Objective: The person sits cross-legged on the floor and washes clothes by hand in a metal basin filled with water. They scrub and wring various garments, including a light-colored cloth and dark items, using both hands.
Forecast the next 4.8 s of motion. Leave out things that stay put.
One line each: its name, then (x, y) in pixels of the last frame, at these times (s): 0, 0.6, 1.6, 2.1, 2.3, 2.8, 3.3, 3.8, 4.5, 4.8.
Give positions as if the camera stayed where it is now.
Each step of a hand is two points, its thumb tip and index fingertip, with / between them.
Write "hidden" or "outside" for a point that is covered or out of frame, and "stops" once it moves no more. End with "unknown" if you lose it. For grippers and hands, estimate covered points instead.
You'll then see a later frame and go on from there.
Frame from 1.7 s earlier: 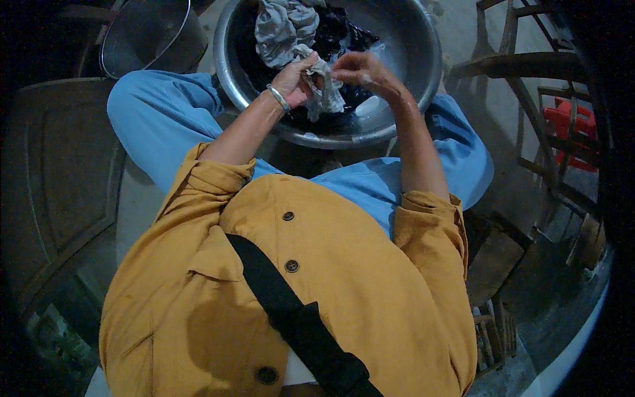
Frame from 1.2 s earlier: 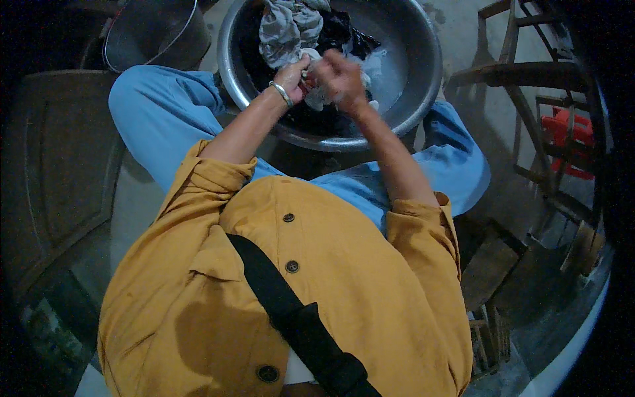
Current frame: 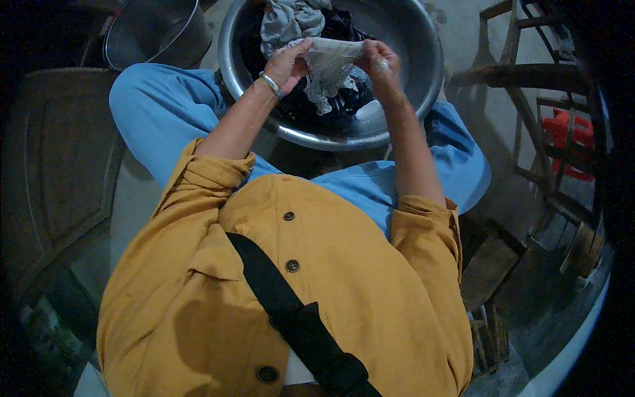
small light-colored cloth: (329, 66) (339, 76) (327, 97) (381, 66) (376, 57) (340, 55) (337, 67) (350, 63) (328, 61) (355, 66)
left hand: (308, 43)/(315, 42) (319, 66)/(314, 60) (338, 78)/(330, 72) (342, 51)/(340, 49) (340, 56)/(338, 56) (325, 42)/(336, 54) (339, 47)/(350, 52) (316, 43)/(323, 59) (332, 51)/(338, 58) (325, 44)/(338, 61)
right hand: (366, 43)/(358, 49) (367, 65)/(374, 54) (345, 83)/(345, 84) (396, 62)/(415, 55) (364, 79)/(375, 66) (334, 68)/(342, 60) (341, 47)/(344, 47) (366, 68)/(375, 65) (319, 52)/(325, 54) (374, 69)/(382, 64)

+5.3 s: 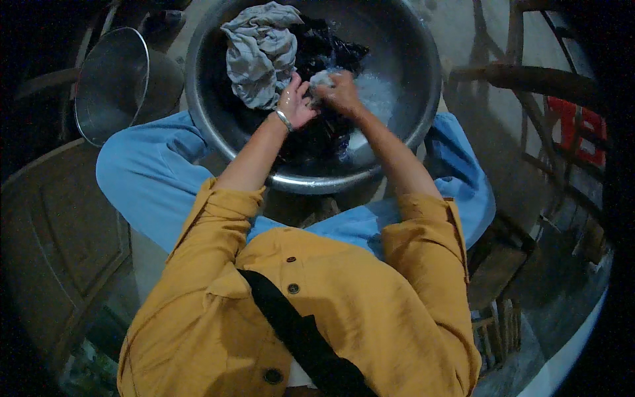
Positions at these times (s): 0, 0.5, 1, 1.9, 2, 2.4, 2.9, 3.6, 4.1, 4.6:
small light-colored cloth: (322, 82) (308, 76) (361, 59) stops
gray garment with yellow waistband: (260, 54) (260, 54) (260, 54) (258, 42) (261, 43) (317, 99) (333, 98) (330, 99) (360, 124) (339, 122)
bundle of dark clothes: (317, 131) (317, 131) (317, 131) (317, 131) (317, 131) (317, 131) (317, 131) (261, 73) (288, 73) (289, 70)
white soap bar: (357, 141) (356, 138) (355, 134) hidden hidden hidden hidden (328, 49) (314, 73) hidden
left hand: (294, 71)/(313, 85) (310, 68)/(319, 70) (322, 96)/(315, 87) (258, 59)/(249, 45) (280, 69)/(278, 56) (340, 165)/(348, 153) (325, 126)/(323, 104) (276, 81)/(250, 52) (330, 147)/(334, 125) (272, 83)/(258, 71)
right hand: (317, 90)/(320, 85) (298, 66)/(304, 71) (355, 128)/(359, 116) (363, 116)/(363, 111) (366, 104)/(366, 98) (341, 66)/(339, 56) (338, 90)/(335, 79) (331, 63)/(330, 55) (323, 78)/(325, 68) (356, 82)/(353, 75)

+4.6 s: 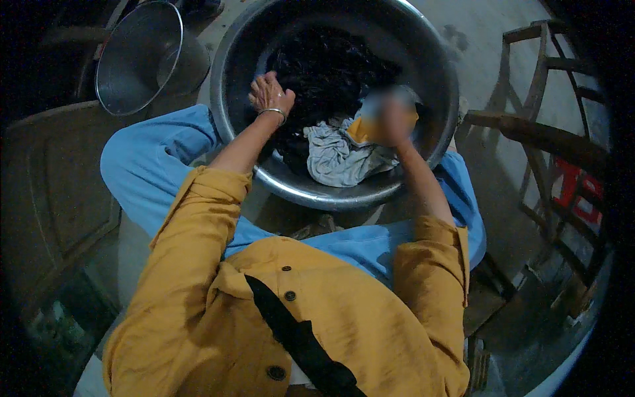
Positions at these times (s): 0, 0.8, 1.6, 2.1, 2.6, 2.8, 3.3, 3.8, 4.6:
gray garment with yellow waistband: (352, 145) (383, 80) (338, 69) (338, 53) (331, 68) (328, 68) (328, 65) (323, 66) (323, 69)
bundle of dark clothes: (319, 84) (300, 95) (311, 133) (315, 128) stops
white soap bar: hidden hidden hidden (383, 35) (367, 54) (352, 68) (324, 79) (331, 77) hidden
left hand: (299, 91)/(288, 75) (363, 95)/(366, 83) (312, 133)/(301, 109) (316, 77)/(303, 56) (324, 103)/(321, 102) (319, 101)/(317, 104) (321, 103)/(319, 101) (324, 107)/(317, 99) (301, 82)/(289, 74)
right hand: (377, 110)/(376, 103) (404, 24)/(407, 14) (363, 73)/(359, 59) (375, 31)/(388, 29) (352, 70)/(348, 55) (347, 79)/(345, 63) (332, 72)/(329, 59) (329, 88)/(314, 77) (355, 61)/(362, 56)

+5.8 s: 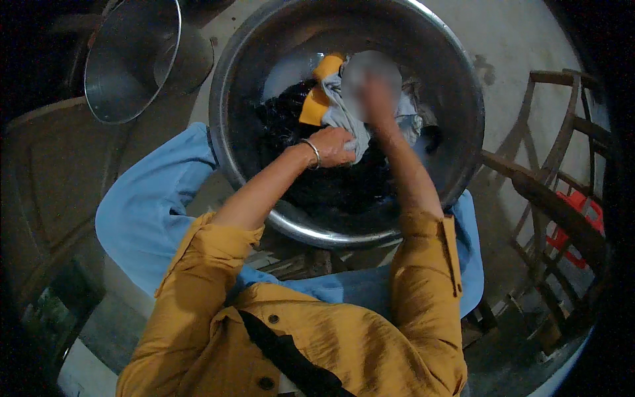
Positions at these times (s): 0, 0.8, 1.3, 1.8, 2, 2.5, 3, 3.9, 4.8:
gray garment with yellow waistband: (347, 104) (355, 134) (354, 138) (351, 139) (352, 138) (352, 142) (372, 146) (352, 124) (364, 161)
bundle of dark clothes: (332, 174) (332, 174) (332, 174) (332, 174) (332, 174) (332, 174) (332, 174) (332, 174) (307, 128)
white soap bar: hidden hidden hidden hidden (353, 105) (378, 92) (421, 81) hidden hidden
left hand: (352, 152)/(340, 145) (341, 155)/(337, 125) (332, 161)/(332, 143) (333, 158)/(332, 142) (331, 157)/(330, 141) (333, 151)/(328, 136) (361, 145)/(358, 125) (334, 157)/(327, 144) (334, 159)/(321, 136)
right hand: (361, 84)/(368, 74) (382, 86)/(378, 91) (359, 92)/(357, 81) (374, 90)/(375, 77) (355, 106)/(355, 92) (368, 105)/(369, 86) (424, 72)/(419, 68) (348, 126)/(344, 111) (377, 143)/(379, 134)

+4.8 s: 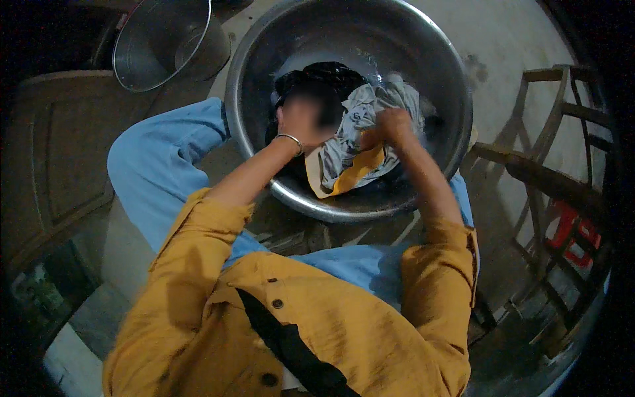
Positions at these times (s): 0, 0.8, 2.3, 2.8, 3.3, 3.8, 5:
gray garment with yellow waistband: (363, 135) (378, 135) stops
bundle of dark clothes: (313, 99) (311, 110) (315, 125) (313, 125) (313, 126) (319, 124) (343, 111)
left hand: (335, 135)/(324, 114) (317, 137)/(310, 127) (330, 151)/(336, 133) (333, 151)/(335, 134) (330, 154)/(334, 134) (323, 151)/(328, 136) (321, 154)/(332, 129)
right hand: (376, 129)/(378, 121) (342, 114)/(330, 98) (357, 90)/(357, 89) (338, 99)/(340, 95) (346, 107)/(340, 93) (339, 102)/(340, 91) unknown

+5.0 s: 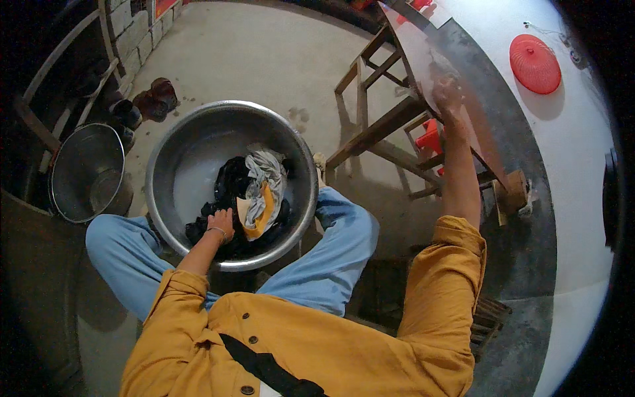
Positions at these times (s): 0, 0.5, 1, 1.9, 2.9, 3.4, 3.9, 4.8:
gray garment with yellow waistband: (261, 193) (260, 198) (255, 198) (252, 213) (243, 221) (258, 204) (239, 211) (239, 198)
bundle of dark clothes: (228, 194) (228, 198) (218, 207) (217, 205) (218, 215) (221, 211) (218, 225) (225, 223)
left hand: (230, 231)/(228, 210) (230, 217)/(224, 207) (198, 192)/(191, 191) (236, 226)/(230, 210) (228, 185)/(223, 191) (231, 212)/(228, 210) (206, 176)/(194, 178) (224, 173)/(223, 168)
right hand: (434, 77)/(439, 75) (263, 185)/(265, 167) (264, 158)/(263, 154) (238, 226)/(238, 207) (237, 191)/(237, 184) (238, 213)/(235, 205) (247, 164)/(254, 159) (238, 181)/(242, 174)

